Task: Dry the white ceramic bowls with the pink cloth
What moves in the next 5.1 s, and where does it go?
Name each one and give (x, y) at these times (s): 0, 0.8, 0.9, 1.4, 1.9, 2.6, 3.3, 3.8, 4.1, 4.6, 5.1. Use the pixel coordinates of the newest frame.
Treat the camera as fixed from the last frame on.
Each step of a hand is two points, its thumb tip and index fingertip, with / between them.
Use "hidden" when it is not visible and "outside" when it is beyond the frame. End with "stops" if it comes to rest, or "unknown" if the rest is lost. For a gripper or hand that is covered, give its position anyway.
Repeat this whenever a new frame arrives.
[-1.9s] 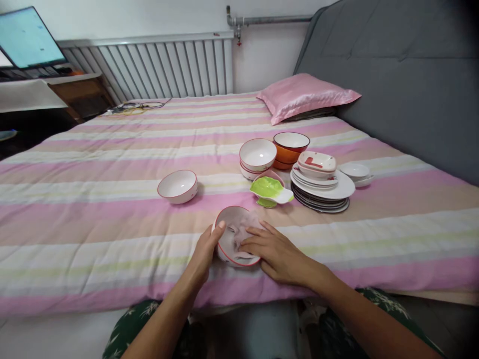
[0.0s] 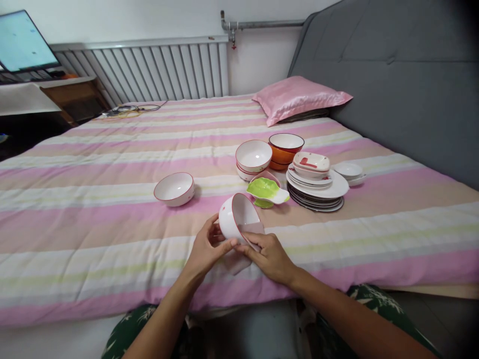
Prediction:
pink cloth: (239, 257) (243, 248) (243, 248) (243, 246) (241, 259) (243, 254) (244, 259) (243, 255) (243, 255) (249, 260) (247, 260)
left hand: (237, 238)/(227, 213) (237, 243)/(227, 223) (236, 245)/(229, 232) (233, 242)/(228, 240) (232, 241)/(226, 236) (237, 244)/(230, 240) (237, 238)/(228, 237) (234, 234)/(229, 232) (237, 239)/(231, 236) (236, 239)/(230, 241) (233, 233)/(227, 237)
right hand: (238, 247)/(233, 247) (252, 245)/(237, 235) (255, 245)/(238, 236) (253, 241)/(240, 238) (246, 244)/(242, 242) (250, 243)/(241, 235) (244, 245)/(243, 241) (248, 241)/(243, 238) (246, 241)/(244, 237) (247, 242)/(249, 239) (247, 247)/(243, 238)

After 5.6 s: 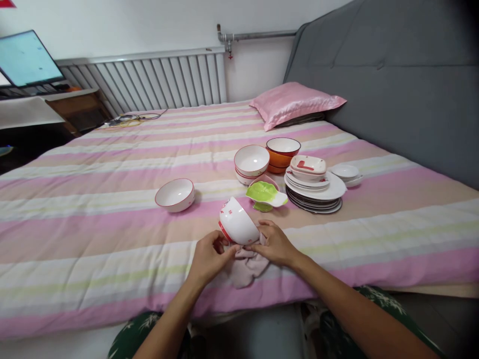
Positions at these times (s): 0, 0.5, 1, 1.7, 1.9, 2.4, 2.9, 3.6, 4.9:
right hand: (247, 247)/(244, 239) (246, 250)/(248, 243) (242, 251)/(244, 241) (242, 251)/(243, 241) (247, 250)/(246, 238) (244, 249)/(243, 235) (245, 249)/(243, 236) (247, 243)/(243, 233) (249, 236)/(245, 224)

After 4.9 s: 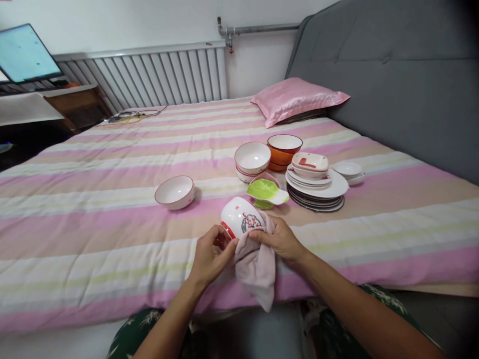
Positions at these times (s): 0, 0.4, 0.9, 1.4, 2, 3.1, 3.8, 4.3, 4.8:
left hand: (236, 239)/(230, 243) (231, 232)/(225, 236) (227, 230)/(223, 238) (231, 234)/(228, 238) (224, 227)/(224, 235) (236, 237)/(226, 233) stops
right hand: (249, 235)/(246, 222) (243, 245)/(242, 232) (241, 243)/(240, 233) (248, 234)/(242, 233) (246, 248)/(242, 246) (246, 240)/(244, 239) (244, 247)/(240, 241) (247, 240)/(245, 236) (249, 232)/(243, 223)

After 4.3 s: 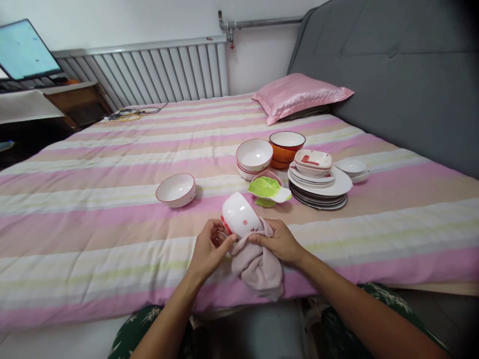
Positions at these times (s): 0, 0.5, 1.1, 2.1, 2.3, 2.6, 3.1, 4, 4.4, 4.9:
left hand: (237, 235)/(228, 228) (235, 233)/(226, 227) (236, 234)/(227, 228) (229, 227)/(224, 225) (228, 226)/(225, 231) (229, 226)/(226, 234) (236, 235)/(230, 236) (235, 234)/(230, 236) (236, 234)/(230, 236) (231, 230)/(228, 234)
right hand: (248, 238)/(246, 234) (251, 230)/(245, 221) (255, 225)/(242, 222) (254, 228)/(245, 218) (252, 230)/(245, 218) (252, 232)/(245, 221) (251, 231)/(250, 233) (251, 233)/(251, 234) (248, 238)/(251, 235) (254, 236)/(248, 228)

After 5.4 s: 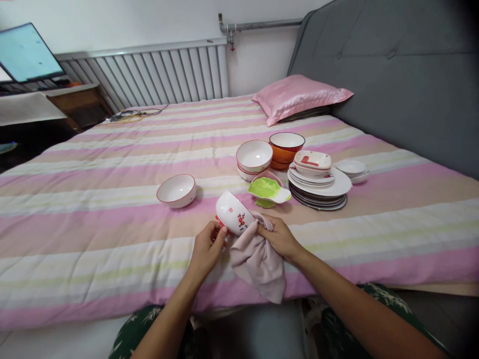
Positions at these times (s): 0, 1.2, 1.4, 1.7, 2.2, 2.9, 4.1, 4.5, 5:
left hand: (229, 228)/(227, 234) (234, 234)/(229, 236) (238, 237)/(230, 235) (235, 231)/(226, 232) (233, 232)/(225, 233) (240, 239)/(222, 224) (238, 238)/(223, 229) stops
right hand: (253, 224)/(247, 221) (255, 231)/(249, 227) (256, 226)/(250, 222) (254, 230)/(252, 228) (253, 232)/(255, 232) (255, 239)/(250, 227) (245, 237)/(255, 210) (250, 233)/(252, 211) (256, 223)/(251, 212)

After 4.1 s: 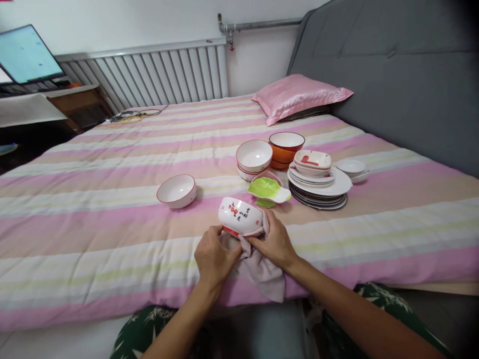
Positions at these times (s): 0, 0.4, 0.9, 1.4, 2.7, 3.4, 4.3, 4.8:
pink cloth: (262, 264) (262, 261) (262, 256) (263, 255) (261, 257) (266, 254) (263, 255) (265, 259)
left hand: (238, 238)/(223, 229) (239, 236)/(220, 228) (238, 235)/(220, 227) (236, 233)/(218, 222) (222, 221)/(219, 220) (237, 235)/(225, 224) (225, 224)/(220, 222) (228, 226)/(220, 225)
right hand: (245, 237)/(255, 210) (250, 233)/(252, 211) (256, 222)/(251, 212) (256, 223)/(250, 209) (254, 231)/(248, 227) (260, 218)/(254, 207) (254, 225)/(247, 217) (249, 231)/(248, 222)

